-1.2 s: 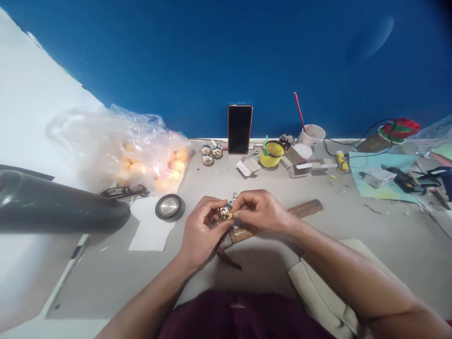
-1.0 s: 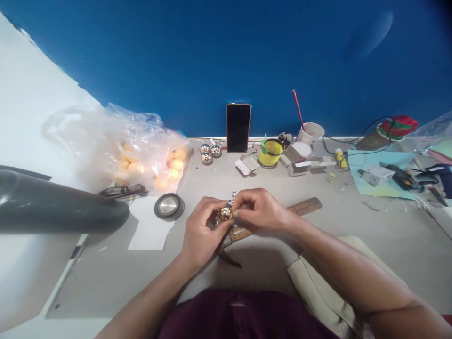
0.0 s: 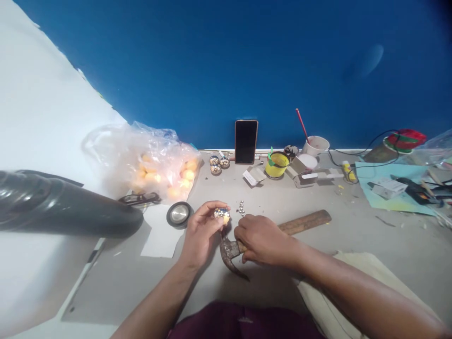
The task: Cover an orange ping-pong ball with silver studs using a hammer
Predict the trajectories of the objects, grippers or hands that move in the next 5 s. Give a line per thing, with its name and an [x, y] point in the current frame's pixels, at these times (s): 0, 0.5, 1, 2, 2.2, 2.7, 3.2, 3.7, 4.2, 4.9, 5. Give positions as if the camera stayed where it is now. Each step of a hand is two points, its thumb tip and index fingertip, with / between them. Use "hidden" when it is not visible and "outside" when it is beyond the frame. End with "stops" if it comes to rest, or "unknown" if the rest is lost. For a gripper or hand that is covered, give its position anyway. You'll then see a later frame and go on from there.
orange ping-pong ball with silver studs: [222, 217] [219, 210] [220, 212] [214, 205] [218, 207] [221, 210] [228, 212] [231, 214] stops
claw hammer with wooden handle: [266, 236] [280, 209] [278, 220] [271, 244] stops
left hand: [225, 219]/[225, 208] [229, 216]/[222, 203] [230, 219]/[223, 204] [222, 212]/[216, 198] [226, 215]/[221, 200] [229, 218]/[223, 201] [234, 221]/[228, 203] [237, 224]/[231, 208] stops
right hand: [242, 257]/[241, 242] [253, 220]/[237, 214] [255, 226]/[252, 223] [247, 216]/[248, 214] [245, 217]/[247, 216] [246, 218]/[242, 220] [241, 214]/[244, 212] [239, 219]/[241, 218] stops

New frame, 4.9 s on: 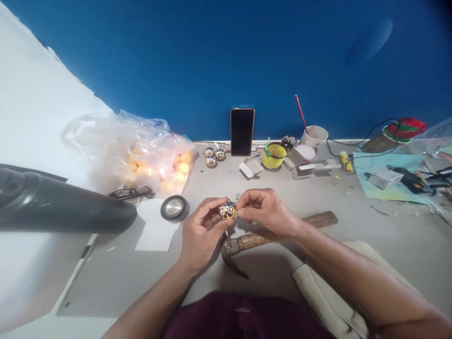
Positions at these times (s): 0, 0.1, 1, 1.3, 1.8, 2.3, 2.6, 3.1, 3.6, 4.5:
orange ping-pong ball with silver studs: [227, 210] [227, 210] [226, 212] [228, 211] [225, 212] [208, 204] [208, 202] [215, 207] [203, 198] [210, 197]
claw hammer with wooden handle: [266, 236] [266, 236] [266, 236] [266, 236] [266, 236] [269, 235] [270, 201] [274, 208] [263, 227] [261, 229]
left hand: [233, 219]/[227, 202] [234, 219]/[227, 203] [231, 219]/[224, 204] [233, 219]/[226, 204] [230, 217]/[228, 202] [218, 213]/[212, 192] [217, 208]/[209, 193] [226, 215]/[221, 199] [210, 203]/[204, 191] [219, 203]/[213, 192]
right hand: [235, 215]/[239, 213] [235, 215]/[239, 213] [236, 215]/[237, 215] [234, 213]/[238, 212] [239, 205]/[247, 209] [244, 246]/[243, 240] [250, 213]/[231, 208] [247, 210]/[232, 202] [243, 240]/[240, 235] [243, 201]/[244, 205]

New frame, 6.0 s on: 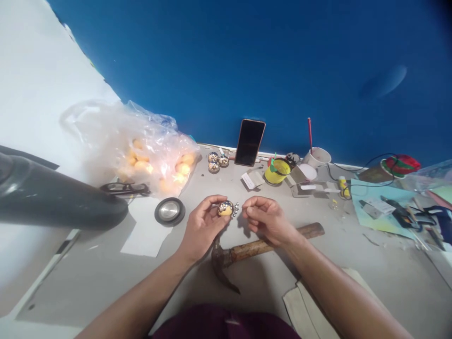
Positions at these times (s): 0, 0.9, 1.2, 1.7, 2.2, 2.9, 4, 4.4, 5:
orange ping-pong ball with silver studs: [225, 208] [229, 212] [229, 213] [231, 215] [232, 215] [231, 216] [221, 208] [211, 200] [223, 212]
claw hammer with wooden handle: [258, 247] [258, 247] [258, 247] [258, 247] [258, 247] [258, 247] [259, 247] [267, 238] [282, 222]
small silver stud: [244, 208] [237, 215] [237, 215] [237, 215] [240, 214] [239, 215] hidden hidden hidden
left hand: [232, 216]/[225, 202] [231, 219]/[230, 207] [232, 220]/[231, 208] [233, 221]/[232, 211] [238, 223]/[228, 211] [234, 222]/[229, 212] [228, 215]/[221, 200] [221, 209]/[214, 192] [233, 218]/[228, 206]
right hand: [246, 210]/[244, 209] [237, 217]/[239, 218] [237, 217]/[240, 218] [237, 218]/[240, 219] [238, 219]/[241, 218] [238, 219]/[240, 219] [237, 266]/[237, 249] unknown

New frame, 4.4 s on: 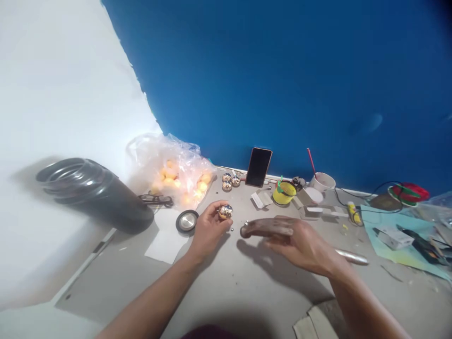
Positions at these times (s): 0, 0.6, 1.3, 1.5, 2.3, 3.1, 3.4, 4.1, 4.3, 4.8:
orange ping-pong ball with silver studs: [225, 212] [235, 224] [226, 219] [220, 224] [220, 232] [229, 224] [230, 225] [236, 233] stops
claw hammer with wooden handle: [276, 255] [289, 238] [273, 266] [270, 269] stops
small silver stud: hidden hidden hidden hidden hidden [248, 229] [252, 224] [242, 237] stops
left hand: [234, 220]/[228, 206] [243, 231]/[240, 220] [223, 210]/[232, 208] [223, 215]/[227, 218] [218, 204]/[231, 225] [225, 210]/[233, 216] [226, 210]/[238, 217] [234, 220]/[240, 229] [235, 220]/[240, 231] [237, 222]/[241, 234]

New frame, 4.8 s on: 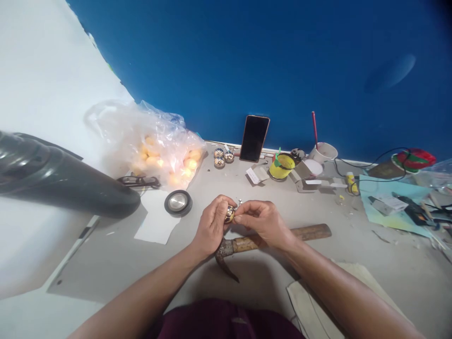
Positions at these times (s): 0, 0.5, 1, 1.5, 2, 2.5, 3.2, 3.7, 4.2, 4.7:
orange ping-pong ball with silver studs: [229, 214] [229, 213] [230, 218] [225, 209] [213, 204] [219, 212] [211, 198] [218, 199] [226, 200] [229, 205]
claw hammer with wooden handle: [263, 241] [263, 241] [263, 241] [263, 241] [267, 237] [274, 221] [278, 246] [267, 249] stops
left hand: [228, 200]/[235, 212] [226, 206]/[231, 209] [223, 205]/[234, 213] [226, 198]/[231, 203] [208, 183]/[220, 199] [224, 194]/[225, 208] [205, 182]/[217, 194] [216, 196]/[220, 189] [224, 197]/[230, 192] [230, 201]/[233, 194]
right hand: [235, 218]/[236, 220] [234, 219]/[235, 220] [233, 222]/[240, 221] [240, 222]/[246, 221] [238, 247]/[242, 242] [248, 219]/[243, 216] [238, 256]/[245, 247] [251, 209]/[251, 208] [255, 206]/[252, 209] [246, 206]/[250, 207]

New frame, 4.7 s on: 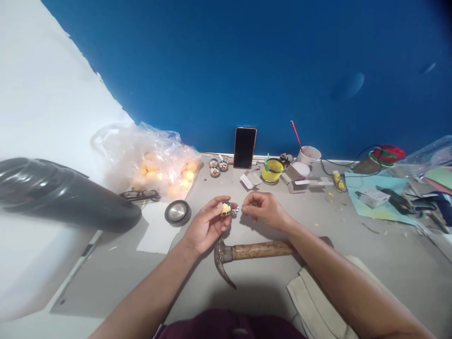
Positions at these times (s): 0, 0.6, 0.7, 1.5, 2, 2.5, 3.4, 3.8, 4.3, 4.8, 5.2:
orange ping-pong ball with silver studs: [225, 209] [229, 206] [230, 207] [229, 207] [229, 208] [216, 200] [232, 208] stops
small silver stud: [241, 208] [240, 208] [240, 209] [242, 206] [241, 204] [247, 196] [240, 207] stops
left hand: [225, 206]/[229, 199] [230, 207]/[231, 198] [231, 208]/[232, 199] [230, 207]/[230, 199] [229, 208]/[229, 201] [221, 201]/[215, 194] [235, 212]/[232, 202] [235, 214]/[233, 203] [235, 214]/[235, 203] [233, 217]/[233, 205] [235, 214]/[232, 204]
right hand: [241, 209]/[245, 210] [241, 209]/[243, 209] [240, 209]/[242, 210] [244, 204]/[244, 206] [242, 205]/[243, 206] [248, 199]/[250, 198] [239, 207]/[241, 210] [238, 210]/[240, 212] stops

